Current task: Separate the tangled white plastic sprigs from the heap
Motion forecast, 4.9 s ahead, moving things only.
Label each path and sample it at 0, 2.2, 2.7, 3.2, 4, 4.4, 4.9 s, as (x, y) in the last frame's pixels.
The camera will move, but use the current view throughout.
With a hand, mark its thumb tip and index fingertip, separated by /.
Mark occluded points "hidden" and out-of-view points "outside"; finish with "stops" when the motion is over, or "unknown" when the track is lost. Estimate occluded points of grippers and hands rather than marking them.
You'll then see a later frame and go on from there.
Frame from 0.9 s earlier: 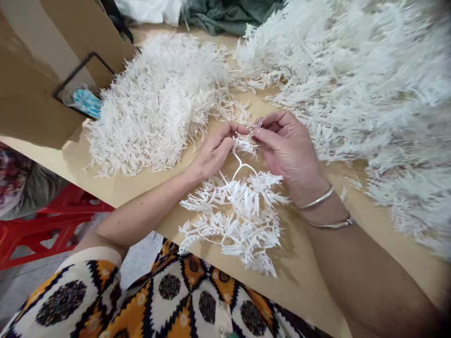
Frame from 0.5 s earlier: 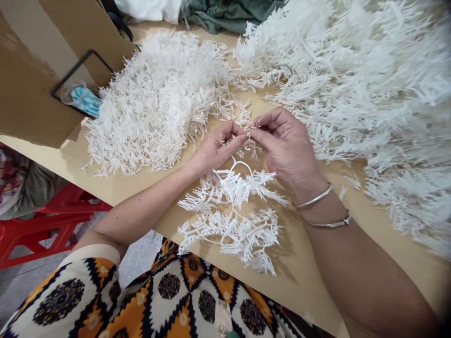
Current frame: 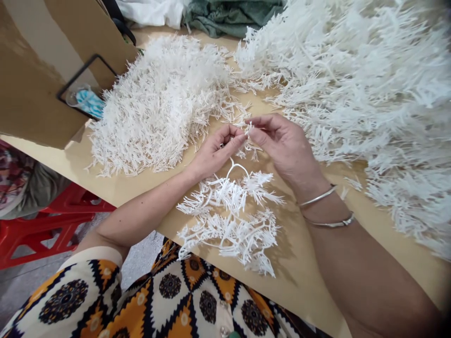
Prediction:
white plastic branched sprig: (233, 207) (239, 177) (231, 207) (230, 209) (232, 203) stops
left hand: (250, 135)/(241, 142) (248, 145)/(241, 139) (254, 143)/(244, 141) (247, 138)/(247, 133) (238, 130)/(238, 128) (248, 140)/(242, 138) (248, 137)/(242, 136)

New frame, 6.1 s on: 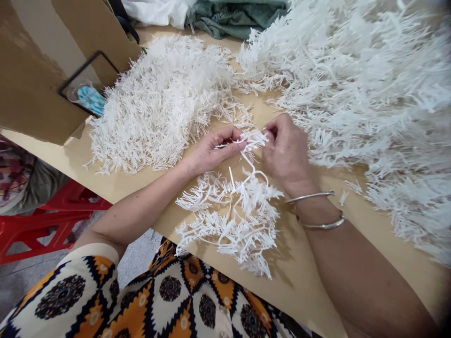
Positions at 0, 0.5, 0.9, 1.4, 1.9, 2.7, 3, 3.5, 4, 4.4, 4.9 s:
left hand: (252, 145)/(242, 149) (245, 136)/(240, 141) (247, 138)/(239, 142) (250, 143)/(242, 146) (248, 141)/(240, 144) (245, 135)/(239, 142) (245, 134)/(238, 140) (247, 138)/(239, 143) (246, 133)/(235, 140) (244, 135)/(237, 140) (248, 140)/(241, 146)
right hand: (265, 132)/(265, 130) (250, 139)/(249, 126) (247, 141)/(252, 141) (255, 138)/(258, 140) (256, 135)/(259, 137) (255, 139)/(246, 117) (253, 134)/(252, 139) (256, 132)/(260, 138) (266, 129)/(255, 120) (246, 141)/(248, 143) (269, 124)/(262, 122)

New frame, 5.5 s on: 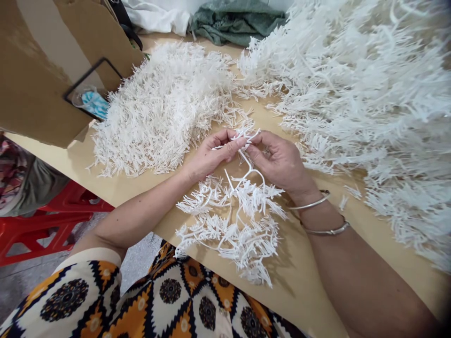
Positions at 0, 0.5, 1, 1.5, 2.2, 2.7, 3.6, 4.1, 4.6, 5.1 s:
white plastic branched sprig: (235, 208) (235, 208) (234, 216) (238, 215) (234, 216) (229, 228) (241, 196) stops
left hand: (248, 139)/(241, 147) (249, 140)/(241, 145) (262, 164)/(249, 164) (254, 144)/(249, 154) (253, 139)/(244, 153) (265, 159)/(242, 168) (220, 113)/(232, 119) (254, 161)/(252, 154) (244, 142)/(233, 144) (245, 141)/(238, 137)
right hand: (244, 147)/(244, 151) (244, 148)/(243, 139) (259, 135)/(265, 143) (256, 140)/(245, 128) (254, 142)/(251, 142) (272, 133)/(272, 137) (250, 145)/(248, 145) (238, 150)/(236, 135) (247, 145)/(254, 137) (254, 133)/(257, 134)

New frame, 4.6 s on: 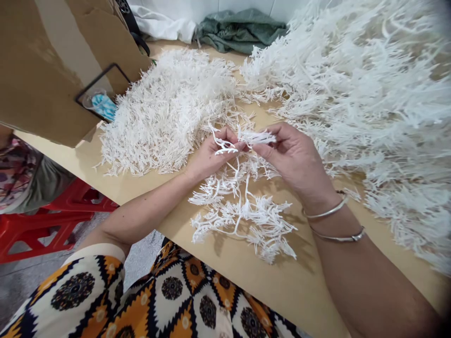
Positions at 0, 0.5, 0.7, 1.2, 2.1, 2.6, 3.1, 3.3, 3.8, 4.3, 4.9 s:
white plastic branched sprig: (241, 195) (241, 194) (241, 193) (238, 196) (231, 198) stops
left hand: (247, 144)/(236, 146) (248, 143)/(241, 140) (244, 137)/(236, 136) (251, 144)/(239, 141) (253, 141)/(242, 145) (255, 147)/(246, 152) (257, 150)/(245, 154) (256, 146)/(245, 150) (256, 148)/(245, 151) (256, 149)/(243, 153) (251, 141)/(245, 146)
right hand: (250, 146)/(256, 139) (257, 135)/(260, 136) (265, 129)/(265, 135) (255, 141)/(256, 139) (279, 124)/(268, 118) (252, 144)/(243, 139) (258, 144)/(257, 152) (253, 142)/(251, 149) (271, 135)/(260, 133) (252, 142)/(247, 144) (266, 133)/(255, 133)

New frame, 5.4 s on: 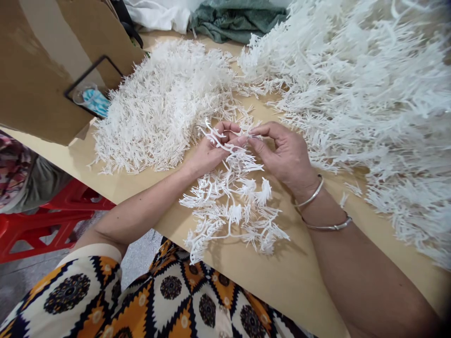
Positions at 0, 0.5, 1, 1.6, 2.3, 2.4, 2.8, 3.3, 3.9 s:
left hand: (249, 137)/(238, 134) (253, 138)/(244, 149) (256, 148)/(245, 157) (246, 136)/(243, 147) (259, 149)/(240, 153) (257, 150)/(240, 154) (262, 150)/(240, 153) (256, 138)/(236, 152) (256, 146)/(235, 153)
right hand: (246, 139)/(247, 140) (254, 134)/(254, 138) (265, 129)/(266, 136) (257, 131)/(250, 132) (250, 140)/(248, 142) (254, 137)/(252, 141) (262, 132)/(254, 130) (251, 139)/(252, 146) (258, 130)/(260, 141)

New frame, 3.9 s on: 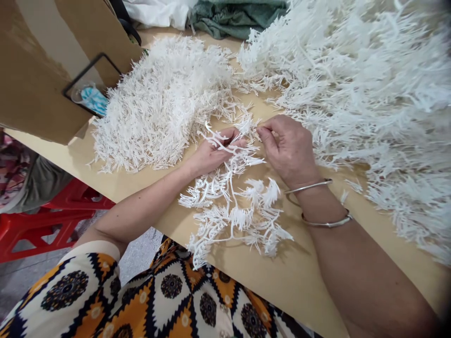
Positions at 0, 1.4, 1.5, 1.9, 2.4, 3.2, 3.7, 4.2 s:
white plastic branched sprig: (234, 199) (239, 193) (238, 193) (241, 190) (244, 190) (244, 191) (244, 194) (243, 197)
left hand: (255, 143)/(234, 151) (251, 134)/(238, 146) (253, 136)/(237, 146) (237, 130)/(243, 136) (246, 141)/(240, 138) (250, 144)/(247, 143) (251, 147)/(246, 148) (252, 152)/(246, 151)
right hand: (257, 127)/(259, 138) (261, 125)/(257, 128) (253, 132)/(253, 133) (260, 130)/(266, 126) (263, 125)/(260, 125) (248, 133)/(260, 132) (262, 124)/(267, 117) (258, 131)/(264, 137)

